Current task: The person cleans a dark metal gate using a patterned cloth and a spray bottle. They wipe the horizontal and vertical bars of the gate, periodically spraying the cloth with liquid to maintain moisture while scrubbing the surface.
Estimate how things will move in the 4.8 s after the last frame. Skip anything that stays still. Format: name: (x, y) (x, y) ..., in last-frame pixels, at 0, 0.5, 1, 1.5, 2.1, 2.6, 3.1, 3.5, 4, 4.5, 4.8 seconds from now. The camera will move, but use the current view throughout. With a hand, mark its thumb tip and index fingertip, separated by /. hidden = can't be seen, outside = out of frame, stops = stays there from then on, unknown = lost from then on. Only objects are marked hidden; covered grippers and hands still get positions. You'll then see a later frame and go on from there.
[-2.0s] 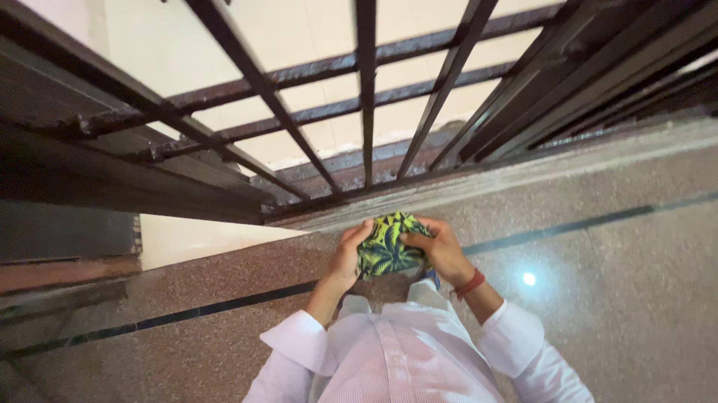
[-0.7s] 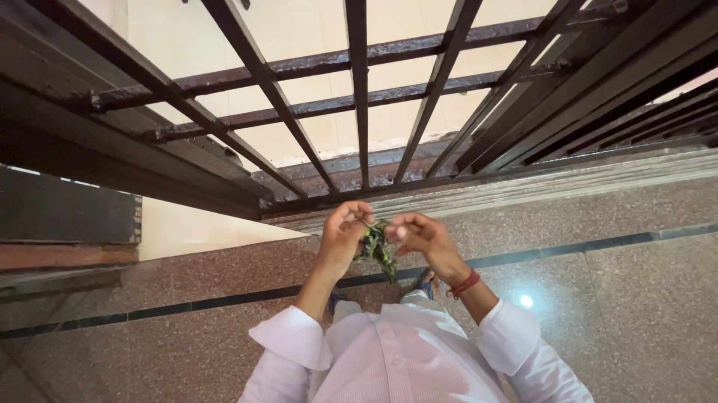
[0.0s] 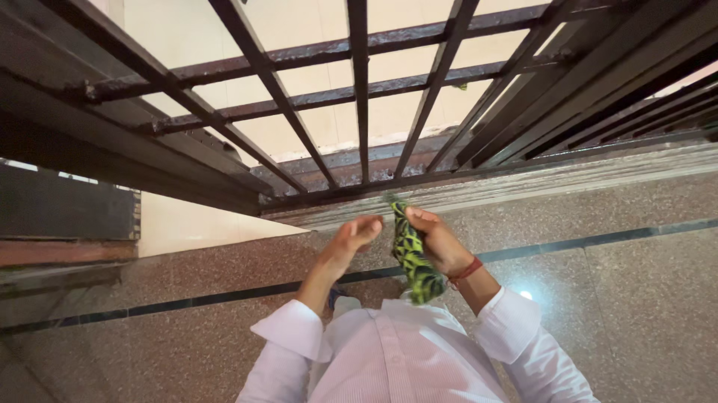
green and black patterned cloth: (413, 255) (399, 254) (449, 201) (370, 195) (399, 185) (383, 201) (394, 194) (359, 188) (363, 180) (354, 174) (359, 181)
left hand: (378, 227)/(381, 218) (381, 216)/(380, 213) (345, 214)/(349, 215) (332, 232)/(332, 227) (361, 219)/(350, 196) (355, 203)/(359, 199) (360, 230)/(354, 213) (342, 253)/(329, 224) (340, 234)/(330, 197) (331, 230)/(318, 186) (336, 231)/(317, 183)
right hand: (410, 210)/(400, 217) (409, 232)/(398, 230) (443, 208)/(433, 225) (340, 218)/(346, 194) (362, 207)/(390, 189) (375, 237)/(377, 195) (356, 231)/(383, 189) (351, 241)/(341, 198) (347, 245)/(334, 200) (333, 231)/(326, 178) (381, 212)/(387, 175)

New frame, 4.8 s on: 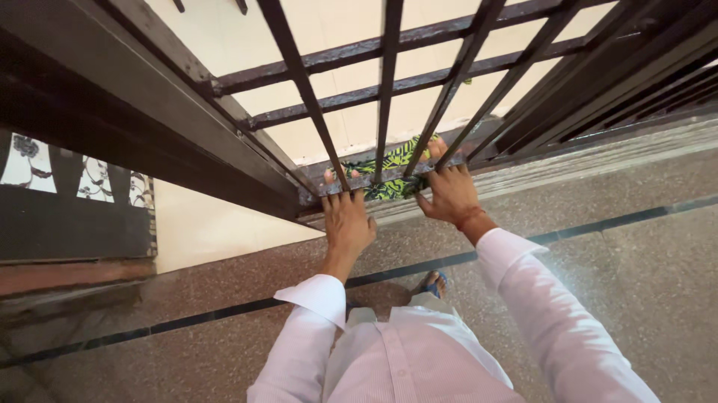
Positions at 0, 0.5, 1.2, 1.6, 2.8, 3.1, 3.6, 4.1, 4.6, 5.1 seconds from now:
green and black patterned cloth: (393, 168) (391, 162) (425, 161) (382, 166) (443, 158) (436, 146) (442, 153) (433, 161) (435, 153) (431, 154)
left hand: (373, 219)/(353, 171) (372, 220)/(350, 169) (368, 221)/(345, 170) (368, 226)/(347, 187) (371, 225)/(343, 171) (377, 220)/(352, 170) (374, 224)/(349, 176) stops
right hand: (416, 197)/(420, 159) (411, 187)/(444, 133) (415, 215)/(420, 167) (369, 226)/(364, 180) (441, 199)/(441, 160) (415, 191)/(430, 143) (432, 201)/(441, 152) (425, 212)/(438, 164) (421, 201)/(437, 151) (423, 203)/(432, 154)

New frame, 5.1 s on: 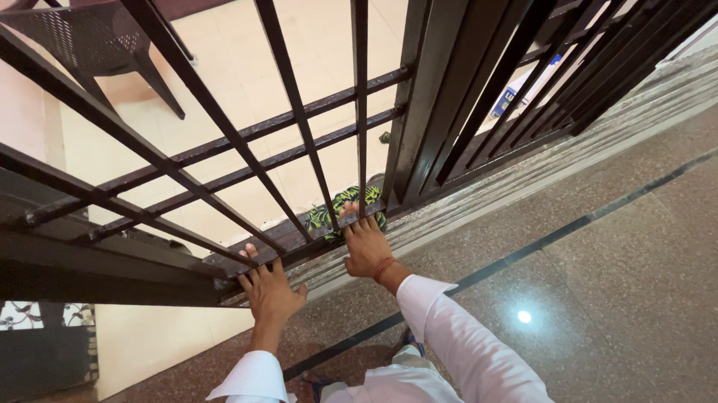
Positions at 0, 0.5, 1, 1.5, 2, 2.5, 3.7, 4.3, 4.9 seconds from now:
green and black patterned cloth: (346, 210) (347, 206) (321, 230) (324, 226) (368, 210) (320, 232) (314, 229) (349, 212) (299, 237)
left hand: (303, 287)/(270, 249) (303, 286)/(274, 250) (308, 290)/(276, 248) (308, 289)/(271, 246) (307, 287)/(272, 244) (307, 287)/(272, 243) (304, 286)/(272, 247) (309, 289)/(280, 244) (294, 329)/(269, 298)
right hand: (349, 256)/(346, 210) (334, 247)/(346, 200) (330, 269)/(318, 240) (336, 269)/(322, 235) (374, 246)/(374, 211) (333, 276)/(316, 241) (322, 277)/(307, 245) (352, 252)/(347, 215) (307, 289)/(284, 254)

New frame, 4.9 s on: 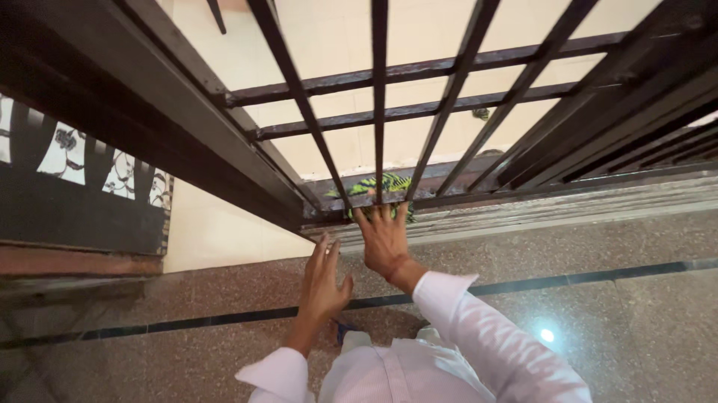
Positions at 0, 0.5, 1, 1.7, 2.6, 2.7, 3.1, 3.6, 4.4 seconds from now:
green and black patterned cloth: (378, 193) (363, 201) (349, 195) (354, 198) (364, 216) (385, 206) (371, 196) (417, 187) (404, 192)
left hand: (349, 277)/(335, 241) (335, 251)/(312, 214) (340, 251)/(314, 205) (342, 250)/(313, 205) (359, 262)/(323, 229) (367, 264)/(336, 228) (370, 248)/(373, 216) (374, 244)/(354, 202) (378, 249)/(356, 196)
right hand: (371, 244)/(359, 204) (362, 252)/(343, 210) (339, 247)/(330, 198) (348, 250)/(337, 204) (377, 253)/(367, 210) (387, 248)/(382, 205) (363, 243)/(359, 207) (402, 237)/(411, 192) (397, 241)/(400, 196)

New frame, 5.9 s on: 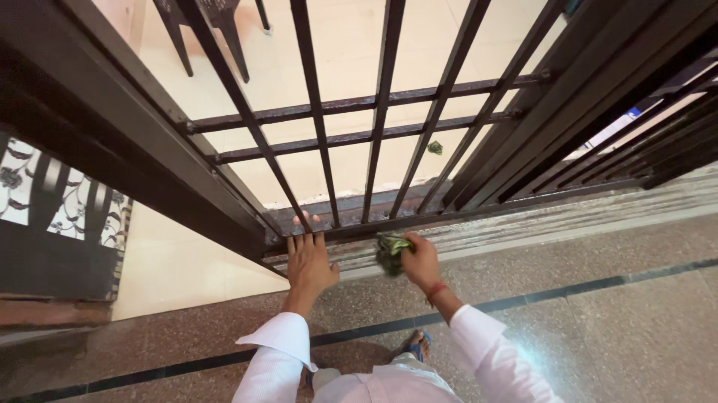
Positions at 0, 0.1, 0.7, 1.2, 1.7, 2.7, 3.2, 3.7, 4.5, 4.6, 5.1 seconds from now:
green and black patterned cloth: (392, 252) (390, 266) (446, 235) (431, 208) (426, 180) (418, 194) (417, 211) (389, 197) (387, 205) (393, 207) (384, 263)
left hand: (336, 267)/(312, 217) (336, 266)/(311, 216) (338, 265)/(311, 216) (340, 265)/(311, 218) (339, 265)/(311, 216) (340, 263)/(312, 214) (343, 261)/(313, 212) (342, 263)/(312, 213) (340, 264)/(312, 214) (339, 264)/(311, 215) (367, 247)/(368, 238)
right hand: (405, 247)/(400, 238) (410, 250)/(397, 249) (441, 240)/(435, 241) (392, 226)/(416, 209) (410, 180)/(414, 187) (413, 193)/(413, 199) (401, 223)/(398, 236) (378, 194)/(380, 200) (383, 196)/(386, 207) (386, 205)/(389, 212) (390, 270)/(383, 252)

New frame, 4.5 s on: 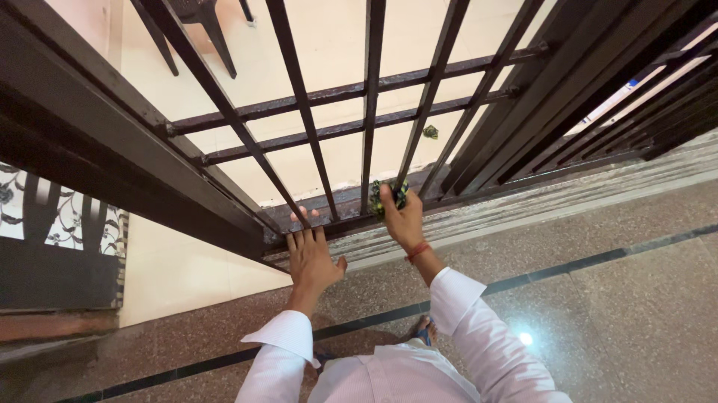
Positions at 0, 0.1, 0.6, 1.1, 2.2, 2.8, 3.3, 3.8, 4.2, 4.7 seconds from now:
green and black patterned cloth: (386, 197) (393, 199) (387, 257) (379, 269) (389, 263) (388, 272) (381, 254) (380, 207) (368, 204) (359, 198)
left hand: (343, 260)/(311, 211) (342, 260)/(310, 212) (369, 242)/(369, 232) (353, 236)/(354, 240) (371, 258)/(368, 241) (378, 265)/(379, 268) (397, 291)/(398, 280) (352, 279)/(355, 262) (336, 277)/(342, 259) (348, 279)/(356, 268)
right hand: (382, 188)/(385, 200) (386, 198)/(389, 204) (394, 263)/(386, 245) (405, 243)/(392, 251) (414, 248)/(412, 248) (433, 241)/(439, 242) (405, 253)/(396, 257) (361, 233)/(365, 217) (361, 210)/(370, 199) (345, 186)/(349, 192)

